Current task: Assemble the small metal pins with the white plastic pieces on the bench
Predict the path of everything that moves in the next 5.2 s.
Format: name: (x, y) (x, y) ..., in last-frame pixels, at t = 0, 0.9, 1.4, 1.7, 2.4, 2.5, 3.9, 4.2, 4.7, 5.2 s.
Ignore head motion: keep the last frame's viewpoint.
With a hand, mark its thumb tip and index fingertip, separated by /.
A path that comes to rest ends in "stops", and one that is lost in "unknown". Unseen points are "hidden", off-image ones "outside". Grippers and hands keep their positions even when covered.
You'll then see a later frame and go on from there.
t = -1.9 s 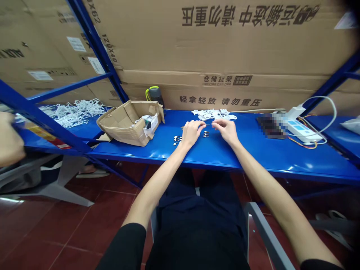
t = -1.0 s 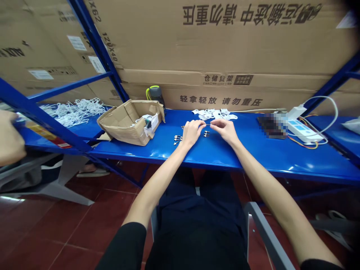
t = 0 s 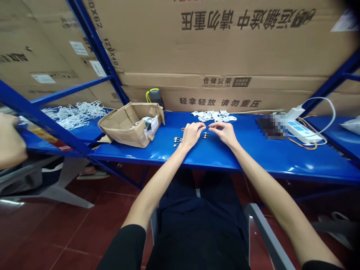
left hand: (205, 127)/(205, 128) (207, 128)/(208, 128) (207, 128)/(208, 127) (206, 128)/(208, 125) (196, 130)/(201, 129) (197, 130)/(201, 130) (203, 146)/(203, 135) (205, 147)/(204, 138) stops
right hand: (208, 128)/(208, 128) (207, 128)/(208, 127) (208, 128)/(208, 129) (210, 126)/(209, 128) (208, 131)/(206, 132) (208, 131)/(206, 132) (210, 142)/(217, 127) (208, 147)/(211, 138) stops

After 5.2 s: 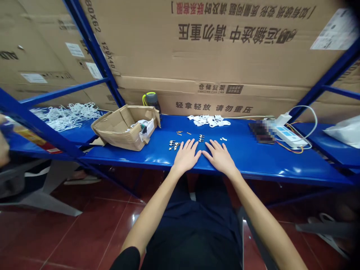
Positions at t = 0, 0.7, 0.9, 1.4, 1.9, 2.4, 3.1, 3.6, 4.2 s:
small metal pin: (189, 133) (189, 133) (189, 133) (189, 133) (199, 137) (201, 137) (203, 136) stops
left hand: (201, 151)/(199, 142) (189, 143)/(191, 135) (175, 139)/(177, 134) (186, 133)/(186, 132) (197, 135)/(197, 136) (201, 137)/(202, 136) stops
right hand: (203, 151)/(206, 143) (188, 147)/(189, 137) (176, 149)/(178, 138) (206, 141)/(204, 133) (222, 138)/(220, 137) (223, 138)/(221, 140) (207, 136)/(205, 137) (206, 138)/(203, 138) (208, 136)/(205, 136)

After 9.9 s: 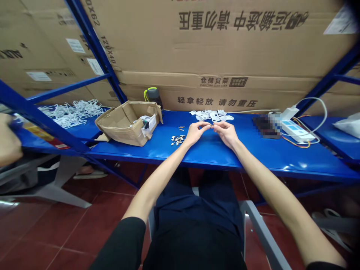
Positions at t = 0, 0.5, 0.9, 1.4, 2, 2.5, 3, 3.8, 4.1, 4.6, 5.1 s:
small metal pin: (212, 127) (210, 126) (210, 128) (203, 135) stops
small metal pin: hidden hidden hidden hidden (182, 128) (184, 129) (206, 134) (203, 147) stops
small white plastic piece: (212, 127) (211, 127) (210, 128) (203, 135) stops
small white plastic piece: hidden hidden hidden hidden hidden (227, 134) hidden hidden (204, 146) stops
left hand: (211, 126)/(211, 126) (209, 126)/(210, 126) (208, 128)/(210, 128) (184, 127)/(186, 125) (179, 130)/(180, 130) (181, 128)/(181, 129) (204, 133)/(203, 133) (203, 146)/(204, 146) (200, 146)/(202, 146) stops
right hand: (213, 126)/(213, 125) (210, 127)/(209, 125) (209, 127)/(209, 129) (206, 135)/(204, 137) (226, 129)/(222, 127) (229, 136)/(227, 132) (222, 133)/(221, 135) (205, 148)/(204, 150) (205, 147)/(205, 150) (206, 146)/(206, 145) (207, 145)/(206, 145)

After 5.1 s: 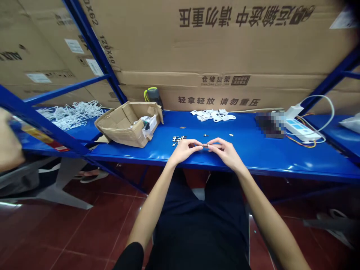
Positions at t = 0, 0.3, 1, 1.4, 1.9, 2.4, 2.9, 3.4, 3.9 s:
small metal pin: (205, 146) (204, 145) (205, 146) (206, 144) (207, 123) (206, 116) (205, 121) stops
small white plastic piece: (206, 146) (205, 145) (206, 147) (207, 144) (208, 123) (207, 116) (207, 122) stops
left hand: (203, 148)/(204, 147) (203, 147)/(204, 147) (203, 147)/(204, 146) (205, 144)/(206, 144) (205, 123)/(206, 123) (204, 116)/(203, 117) (204, 122)/(205, 122) (205, 124)/(206, 125) (205, 124)/(206, 125)
right hand: (209, 146)/(208, 145) (208, 147)/(207, 147) (208, 148)/(205, 146) (210, 146)/(207, 143) (208, 123)/(208, 121) (210, 116)/(209, 115) (207, 121)/(206, 121) stops

